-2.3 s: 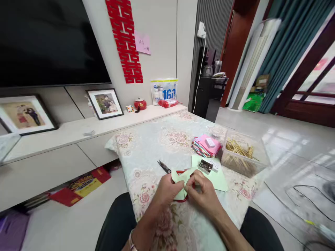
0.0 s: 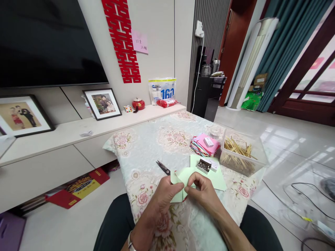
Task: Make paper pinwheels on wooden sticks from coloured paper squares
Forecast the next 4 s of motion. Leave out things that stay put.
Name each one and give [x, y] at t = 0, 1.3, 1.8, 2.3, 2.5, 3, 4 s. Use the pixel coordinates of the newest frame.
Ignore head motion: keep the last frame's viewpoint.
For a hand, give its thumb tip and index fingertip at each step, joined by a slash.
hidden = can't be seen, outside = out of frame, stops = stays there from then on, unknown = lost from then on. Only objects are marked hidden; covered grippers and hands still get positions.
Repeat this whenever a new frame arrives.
light green paper pinwheel: [181, 182] [178, 177] [178, 180] [180, 180] [180, 178] [176, 175] [181, 184]
left hand: [187, 186]/[187, 184] [182, 180]/[184, 175] [184, 180]/[186, 174] [186, 182]/[186, 179] [185, 181]/[185, 176] [179, 177]/[180, 173] [188, 184]/[187, 180]
right hand: [186, 187]/[191, 187] [188, 185]/[186, 170] [191, 179]/[188, 168] [191, 178]/[192, 181] [192, 176]/[191, 170] [191, 181]/[186, 178] [186, 183]/[184, 186]

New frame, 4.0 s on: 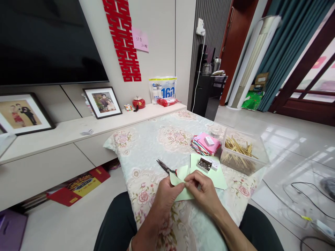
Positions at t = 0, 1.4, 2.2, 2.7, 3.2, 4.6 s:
light green paper pinwheel: [181, 183] [181, 179] [178, 174] [181, 174] [181, 175] [188, 184]
left hand: [189, 183]/[187, 179] [183, 175]/[185, 174] [183, 173]/[183, 174] [185, 176]/[186, 173] [185, 177]/[186, 174] [190, 182]/[191, 178]
right hand: [186, 181]/[185, 184] [189, 179]/[189, 185] [187, 183]/[185, 190] [187, 181]/[190, 187] [187, 182]/[190, 186] [190, 181]/[188, 164]

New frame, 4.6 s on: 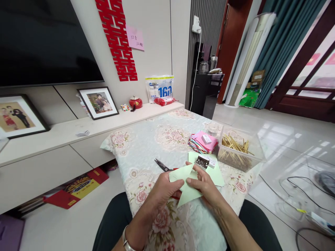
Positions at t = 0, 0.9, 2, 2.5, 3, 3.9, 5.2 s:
light green paper pinwheel: [185, 182] [186, 176] [178, 171] [179, 172] [181, 173] [181, 174] [186, 184]
left hand: [187, 181]/[188, 176] [188, 177]/[187, 174] [182, 174]/[182, 171] [185, 176]/[184, 170] [185, 176]/[184, 172] [181, 180]/[184, 178] [184, 177]/[182, 182]
right hand: [187, 179]/[186, 163] [187, 176]/[189, 161] [184, 182]/[183, 186] [186, 180]/[187, 185] [187, 179]/[188, 185] [196, 172]/[196, 166] [188, 185]/[185, 164]

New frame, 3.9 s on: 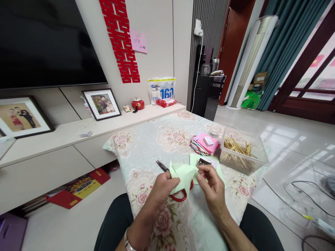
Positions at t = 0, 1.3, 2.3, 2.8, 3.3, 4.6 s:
light green paper pinwheel: [183, 176] [188, 187] [182, 182] [176, 180] [179, 183] [181, 183]
left hand: [183, 182]/[186, 180] [186, 179]/[184, 184] [183, 180]/[184, 176] [178, 179]/[177, 177] [182, 183]/[182, 181] [183, 184]/[183, 183]
right hand: [198, 174]/[198, 168] [190, 187]/[187, 166] [196, 174]/[196, 165] [186, 188]/[181, 190] [186, 186]/[187, 193] [188, 186]/[188, 191]

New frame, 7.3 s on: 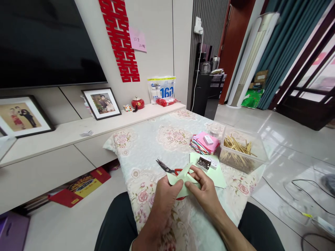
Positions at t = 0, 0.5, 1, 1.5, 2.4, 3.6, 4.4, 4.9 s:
light green paper pinwheel: [182, 181] [176, 179] [175, 180] [174, 180] [176, 183] [179, 185] stops
left hand: [185, 181]/[185, 179] [177, 176]/[178, 171] [177, 179]/[179, 176] [177, 179]/[176, 178] [176, 183]/[179, 180] [180, 185]/[183, 183] stops
right hand: [187, 180]/[187, 166] [191, 184]/[184, 181] [188, 188]/[180, 185] [190, 186]/[181, 186] [187, 185]/[184, 189] [187, 186]/[188, 191] [188, 187]/[189, 192] [186, 183]/[187, 186]

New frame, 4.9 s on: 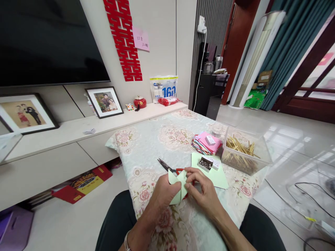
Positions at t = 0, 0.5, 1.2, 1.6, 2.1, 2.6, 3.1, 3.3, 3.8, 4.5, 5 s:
light green paper pinwheel: [180, 185] [182, 185] [183, 184] [179, 161] [179, 164] stops
left hand: [181, 185]/[183, 184] [184, 186]/[188, 180] [187, 187]/[190, 180] [180, 161]/[178, 161] [179, 163]/[178, 164] [179, 165]/[177, 166] stops
right hand: [188, 183]/[188, 186] [186, 184]/[190, 160] [187, 185]/[190, 161] [208, 159]/[206, 164] [206, 162]/[204, 164] [206, 162]/[203, 164] [206, 162]/[205, 165] [207, 162]/[205, 164] [205, 160]/[203, 163] [206, 158]/[205, 163] [205, 157]/[209, 162]

